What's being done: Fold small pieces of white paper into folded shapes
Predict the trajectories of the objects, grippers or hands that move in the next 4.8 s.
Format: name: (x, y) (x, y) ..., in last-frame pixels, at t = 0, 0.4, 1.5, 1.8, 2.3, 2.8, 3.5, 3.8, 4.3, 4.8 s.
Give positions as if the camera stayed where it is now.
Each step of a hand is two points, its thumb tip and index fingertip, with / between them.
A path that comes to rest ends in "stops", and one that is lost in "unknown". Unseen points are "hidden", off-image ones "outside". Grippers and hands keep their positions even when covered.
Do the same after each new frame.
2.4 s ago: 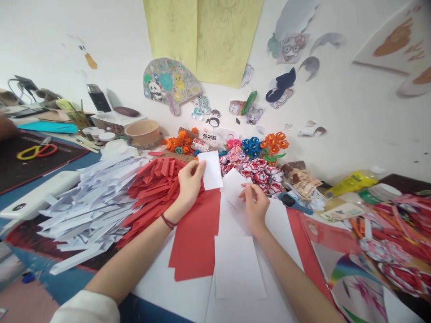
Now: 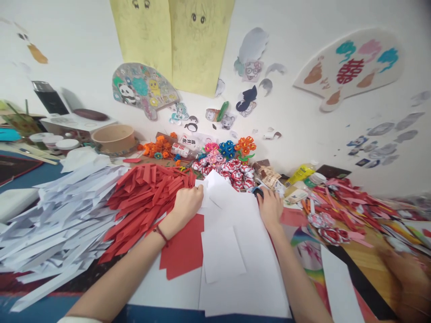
white paper rectangle: (223, 254) (223, 254) (223, 254) (223, 253) (223, 211) (217, 194) (213, 191) (215, 192) (219, 194) (214, 196)
left hand: (196, 192)/(197, 194) (204, 195)/(202, 199) (222, 245)/(219, 232) (224, 244)/(217, 233) (222, 200)/(220, 203) (207, 184)/(205, 186) (203, 184)/(204, 180) (203, 190)/(211, 180) (213, 200)/(222, 190) (214, 190)/(214, 183)
right hand: (260, 194)/(261, 189) (240, 188)/(236, 185) (220, 195)/(215, 192) (221, 195)/(216, 193) (221, 193)/(217, 191) (232, 182)/(221, 190) (221, 189)/(220, 197) (220, 189)/(219, 200) (224, 189)/(219, 199) (221, 190)/(219, 205)

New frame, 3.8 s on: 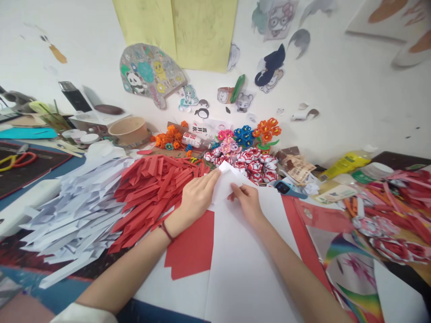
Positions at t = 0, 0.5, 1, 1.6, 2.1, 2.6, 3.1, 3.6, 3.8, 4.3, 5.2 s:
white paper rectangle: (225, 187) (230, 189) (224, 192) (222, 192) (223, 191) (223, 192) (220, 201) stops
left hand: (212, 185)/(221, 172) (224, 196)/(234, 184) (223, 184)/(224, 177) (225, 187)/(225, 184) (225, 187)/(224, 184) (225, 187)/(224, 184) (223, 183)/(221, 188) stops

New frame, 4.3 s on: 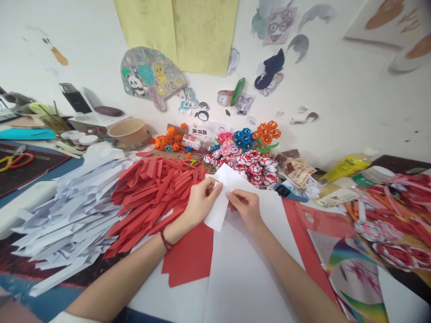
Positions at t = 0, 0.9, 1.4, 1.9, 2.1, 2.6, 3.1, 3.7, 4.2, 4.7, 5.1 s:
white paper rectangle: (219, 206) (219, 206) (219, 207) (221, 207) (221, 208) (223, 207) (222, 209) (224, 209) (223, 209) (223, 206) (229, 199)
left hand: (222, 185)/(219, 191) (221, 185)/(219, 192) (223, 186)/(220, 192) (221, 183)/(215, 195) (221, 183)/(213, 196) (221, 183)/(214, 195) (225, 189)/(219, 196) (224, 186)/(218, 199) (225, 188)/(218, 201) (226, 190)/(217, 201) (228, 193)/(220, 204)
right hand: (228, 193)/(230, 206) (228, 193)/(231, 207) (228, 193)/(231, 206) (228, 193)/(232, 206) (228, 193)/(232, 207) (230, 192)/(235, 205) (229, 193)/(234, 206) (229, 193)/(233, 202) (230, 192)/(234, 203) (232, 191)/(234, 201) (238, 187)/(240, 196)

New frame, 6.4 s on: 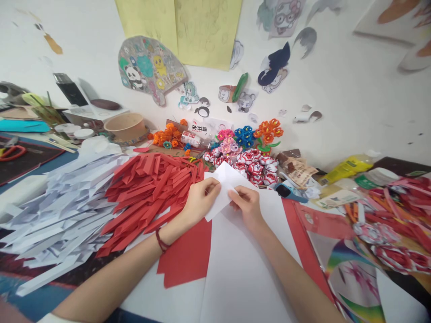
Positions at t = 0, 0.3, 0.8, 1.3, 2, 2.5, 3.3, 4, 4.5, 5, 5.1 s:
white paper rectangle: (222, 197) (220, 204) (219, 206) (227, 194) (234, 189) (229, 196) (228, 212) (230, 216) (227, 206) (220, 197) (220, 195)
left hand: (220, 187)/(221, 191) (223, 193)/(223, 199) (221, 194)/(220, 199) (217, 195)/(218, 200) (220, 184)/(218, 194) (219, 190)/(215, 196) (221, 195)/(222, 199) (221, 196)/(224, 201) (217, 189)/(219, 194) (210, 183)/(213, 188) (210, 182)/(211, 187)
right hand: (230, 191)/(231, 201) (227, 191)/(230, 202) (229, 191)/(230, 202) (238, 188)/(238, 198) (252, 181)/(249, 187) (231, 190)/(230, 192) (226, 199)/(226, 202) (228, 202)/(228, 206) (230, 201)/(231, 205) stops

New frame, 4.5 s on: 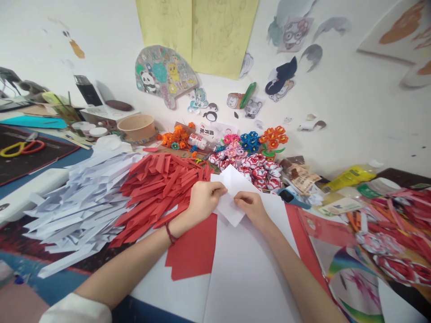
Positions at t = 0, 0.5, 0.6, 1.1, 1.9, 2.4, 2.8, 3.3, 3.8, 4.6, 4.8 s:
white paper rectangle: (232, 206) (227, 198) (226, 196) (224, 195) (230, 186) (232, 205) (231, 205) (226, 214) (233, 205) (226, 195) (222, 200)
left hand: (224, 190)/(226, 194) (218, 183)/(220, 188) (217, 182)/(219, 188) (214, 181)/(216, 186) (219, 177)/(220, 179) (231, 196)/(229, 199) (228, 196)/(228, 198) (227, 202)/(227, 207) (219, 197)/(217, 201) (221, 188)/(219, 191) (220, 190)/(219, 193)
right hand: (236, 202)/(236, 206) (237, 201)/(236, 205) (237, 202)/(236, 205) (236, 204)/(236, 207) (243, 189)/(237, 200) (233, 194)/(230, 199) (235, 195)/(235, 200) (236, 199)/(235, 207) (246, 193)/(245, 202) (235, 193)/(235, 200) (229, 199)/(228, 202)

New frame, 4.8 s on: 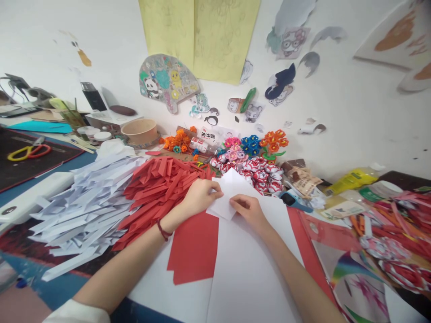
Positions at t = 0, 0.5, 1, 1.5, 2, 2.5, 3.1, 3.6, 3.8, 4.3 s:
white paper rectangle: (224, 203) (230, 219) (230, 213) (224, 193) (230, 194) (225, 199) (227, 199) (231, 201) (235, 194) (234, 198)
left hand: (222, 193)/(221, 196) (228, 204)/(227, 206) (226, 198)/(226, 203) (216, 178)/(217, 181) (232, 202)/(235, 190) (221, 188)/(223, 190) (226, 189)/(223, 184) (229, 195)/(235, 185) (236, 203)/(238, 193) (233, 199)/(232, 201)
right hand: (231, 202)/(230, 205) (230, 207)/(229, 211) (234, 208)/(234, 211) (229, 206)/(228, 206) (234, 199)/(237, 206) (236, 201)/(240, 209) (236, 203)/(234, 203) (237, 200)/(235, 199) (238, 200)/(236, 201) (239, 199)/(238, 195)

